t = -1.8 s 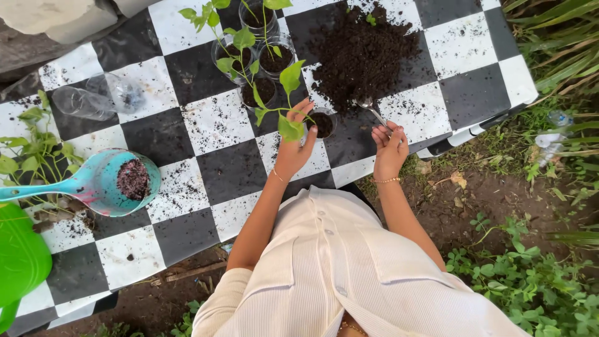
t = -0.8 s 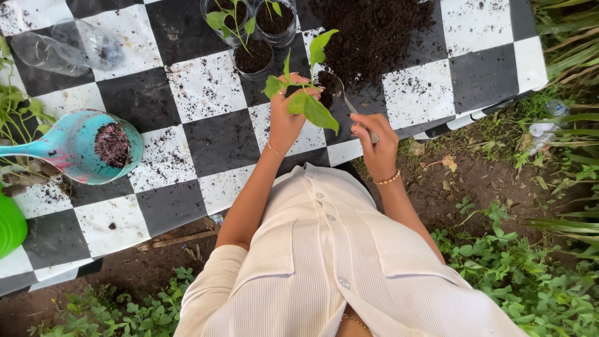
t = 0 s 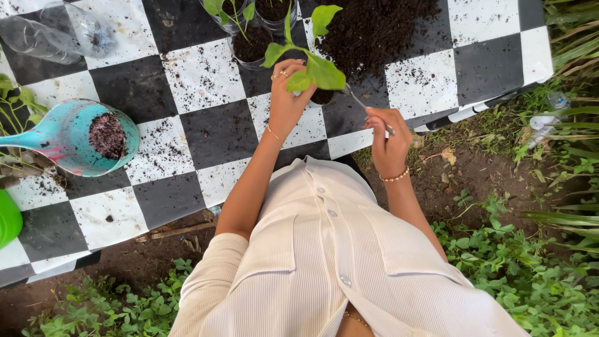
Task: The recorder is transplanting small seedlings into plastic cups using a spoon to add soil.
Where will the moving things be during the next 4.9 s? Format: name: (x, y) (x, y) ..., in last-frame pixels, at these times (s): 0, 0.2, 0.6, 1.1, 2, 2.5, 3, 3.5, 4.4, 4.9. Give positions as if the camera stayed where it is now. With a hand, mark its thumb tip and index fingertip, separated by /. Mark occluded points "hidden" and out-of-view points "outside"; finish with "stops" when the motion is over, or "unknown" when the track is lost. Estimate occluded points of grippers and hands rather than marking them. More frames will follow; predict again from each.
metal spoon: (360, 103) (358, 105) (337, 102) (389, 91) (392, 78) (399, 81) (362, 99) (351, 100) stops
broad-leaved green seedling: (310, 54) (323, 44) (324, 46) (307, 55) (313, 71) (321, 55) (320, 59) (318, 59) (310, 59) (314, 61)
left hand: (317, 83)/(312, 74) (327, 75)/(326, 71) (327, 80)/(327, 70) (315, 90)/(312, 78) (315, 101)/(319, 82) (315, 94)/(318, 63) (315, 95)/(318, 65) (311, 97)/(317, 64) (307, 94)/(310, 67) (310, 92)/(313, 70)
right hand: (374, 114)/(368, 108) (375, 118)/(366, 111) (345, 120)/(343, 112) (418, 106)/(403, 96) (415, 79)/(404, 80) (428, 93)/(415, 88) (371, 103)/(367, 97) (356, 108)/(355, 103) (346, 101)/(344, 97) (352, 97)/(348, 90)

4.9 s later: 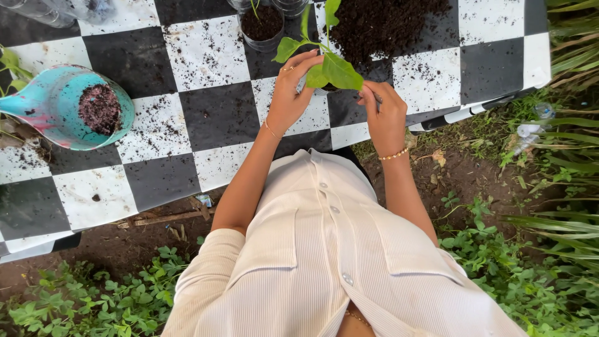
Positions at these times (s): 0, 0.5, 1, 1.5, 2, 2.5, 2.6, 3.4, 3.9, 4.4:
metal spoon: (359, 92) (363, 95) (343, 94) (386, 109) (379, 86) (371, 73) (370, 72) (351, 86) (340, 100) (327, 104)
broad-leaved green seedling: (326, 50) (319, 39) (326, 41) (318, 37) (293, 42) (273, 53) (271, 54) (271, 65) (284, 76) (270, 64)
left hand: (318, 82)/(324, 58) (300, 62)/(319, 52) (299, 64)/(323, 56) (296, 62)/(317, 54) (280, 68)/(298, 54) (265, 84)/(274, 66) (265, 88)/(276, 69) (283, 94)/(282, 70) (297, 97)/(298, 82) (288, 92)/(292, 84)
right hand: (362, 90)/(359, 84) (379, 100)/(374, 97) (347, 107)/(347, 103) (423, 103)/(410, 105) (407, 86)/(394, 89) (401, 73)/(386, 76) (402, 75)/(387, 77) (391, 89)/(370, 91) (369, 105)/(350, 102) (342, 123)/(336, 116)

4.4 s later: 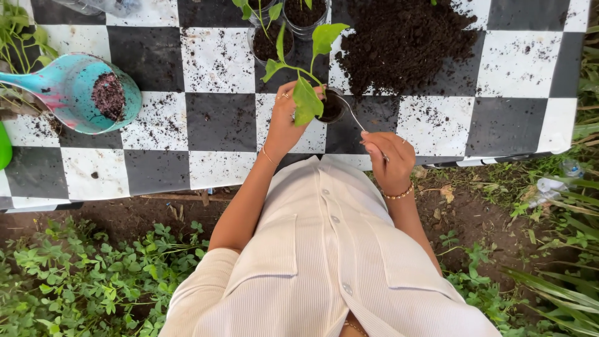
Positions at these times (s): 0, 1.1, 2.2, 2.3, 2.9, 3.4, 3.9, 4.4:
metal spoon: (357, 121) (351, 107) (349, 110) (350, 111) (339, 123) (337, 122) (343, 122) (352, 108)
broad-leaved green seedling: (307, 74) (313, 75) (308, 74) (307, 74) (315, 74) (320, 71) (320, 69) (316, 78)
left hand: (319, 103)/(324, 96) (311, 102)/(327, 92) stops
right hand: (369, 142)/(363, 134) (357, 116)/(352, 117) (369, 114)/(354, 121) (371, 114)/(355, 121) (334, 141)/(337, 131) (333, 144)/(335, 132) (356, 140)/(345, 131) (369, 126)/(356, 117)

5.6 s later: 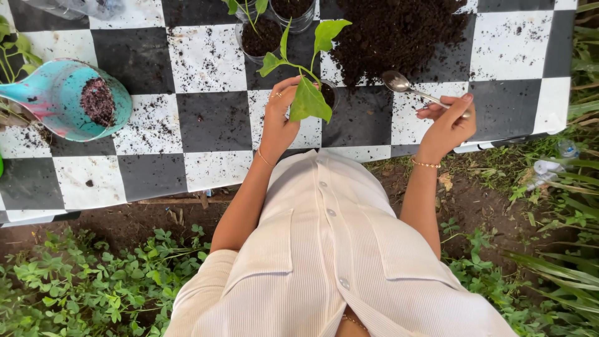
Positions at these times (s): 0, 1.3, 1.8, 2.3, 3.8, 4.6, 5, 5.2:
metal spoon: (425, 95) (434, 84) (423, 68) (425, 80) (343, 113) (339, 107) (352, 117) (342, 114)
broad-leaved green seedling: (308, 72) (308, 72) (306, 71) (314, 70) (312, 71) (313, 71) (318, 68) (321, 62)
right hand: (470, 98)/(441, 101) (464, 97)/(445, 89) (453, 76)/(433, 71) (466, 97)/(442, 88) (349, 112)/(343, 111) (352, 103)/(344, 112) (369, 130)/(353, 123) (354, 131)/(342, 121)

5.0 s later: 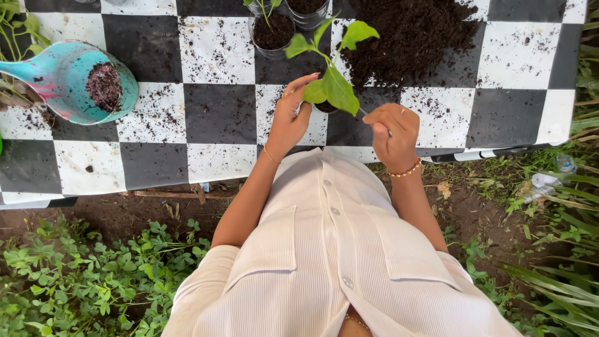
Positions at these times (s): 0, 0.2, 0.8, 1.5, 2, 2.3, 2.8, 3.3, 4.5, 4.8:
metal spoon: (363, 112) (352, 109) (345, 108) (343, 112) (423, 95) (448, 90) (435, 84) (420, 88) (347, 98) (350, 103)
broad-leaved green seedling: (329, 62) (333, 56) (332, 56) (332, 56) (325, 56) (328, 58) (325, 59) (330, 57) (318, 62) (317, 61)
right hand: (380, 125)/(363, 119) (364, 126)/(352, 116) (350, 120)/(347, 116) (352, 128)/(345, 119) (480, 105)/(441, 96) (481, 102)/(459, 97) (467, 96)/(446, 88) (467, 99)/(436, 92) (351, 111)/(350, 109) (354, 118)/(352, 113)

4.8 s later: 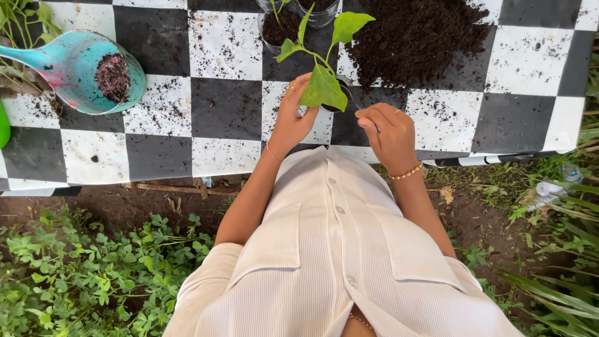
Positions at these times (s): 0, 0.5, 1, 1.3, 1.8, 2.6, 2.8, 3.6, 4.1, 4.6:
metal spoon: (356, 104) (366, 102) (360, 100) (360, 107) (358, 118) (384, 107) (435, 99) (453, 84) (460, 92) (442, 84)
right hand: (359, 119)/(356, 114) (371, 114)/(369, 94) (377, 123)/(368, 114) (369, 121)/(361, 115) (356, 119)/(355, 116) (419, 106)/(398, 105) (479, 98)/(461, 95) (481, 95)/(467, 89) (497, 104)/(479, 97) (472, 94)/(456, 88)

